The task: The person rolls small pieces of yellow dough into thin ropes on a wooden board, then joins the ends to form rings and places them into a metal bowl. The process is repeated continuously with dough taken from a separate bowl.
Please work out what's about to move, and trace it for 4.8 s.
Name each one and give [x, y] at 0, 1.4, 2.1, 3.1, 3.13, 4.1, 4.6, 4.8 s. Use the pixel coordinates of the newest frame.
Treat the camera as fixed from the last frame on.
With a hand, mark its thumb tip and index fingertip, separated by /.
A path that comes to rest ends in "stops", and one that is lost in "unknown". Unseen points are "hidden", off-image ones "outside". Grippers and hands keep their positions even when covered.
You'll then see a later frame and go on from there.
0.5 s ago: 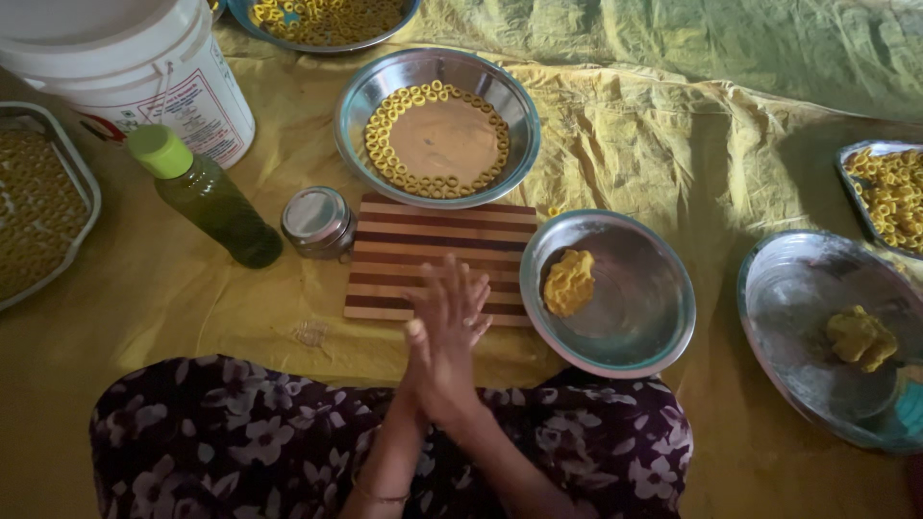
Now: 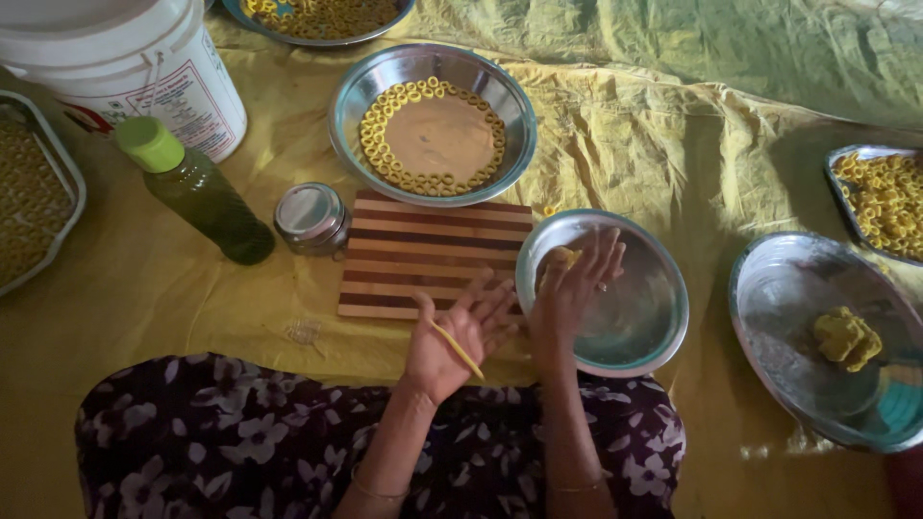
small piece of yellow dough: [457, 349] [386, 303] [449, 302] [452, 306] [451, 306] [423, 293] [476, 286] [483, 289]
left hand: [412, 287]/[493, 273] [306, 278]/[366, 216] [333, 269]/[380, 230] [433, 300]/[485, 268] [428, 303]/[476, 268] [347, 278]/[409, 233] [440, 286]/[464, 289] [462, 306]/[474, 312]
right hand: [555, 253]/[590, 225] [441, 303]/[426, 293] [455, 301]/[452, 291] [448, 308]/[465, 247] [438, 316]/[455, 253] [465, 284]/[440, 292] [492, 282]/[491, 271] [494, 277]/[493, 267]

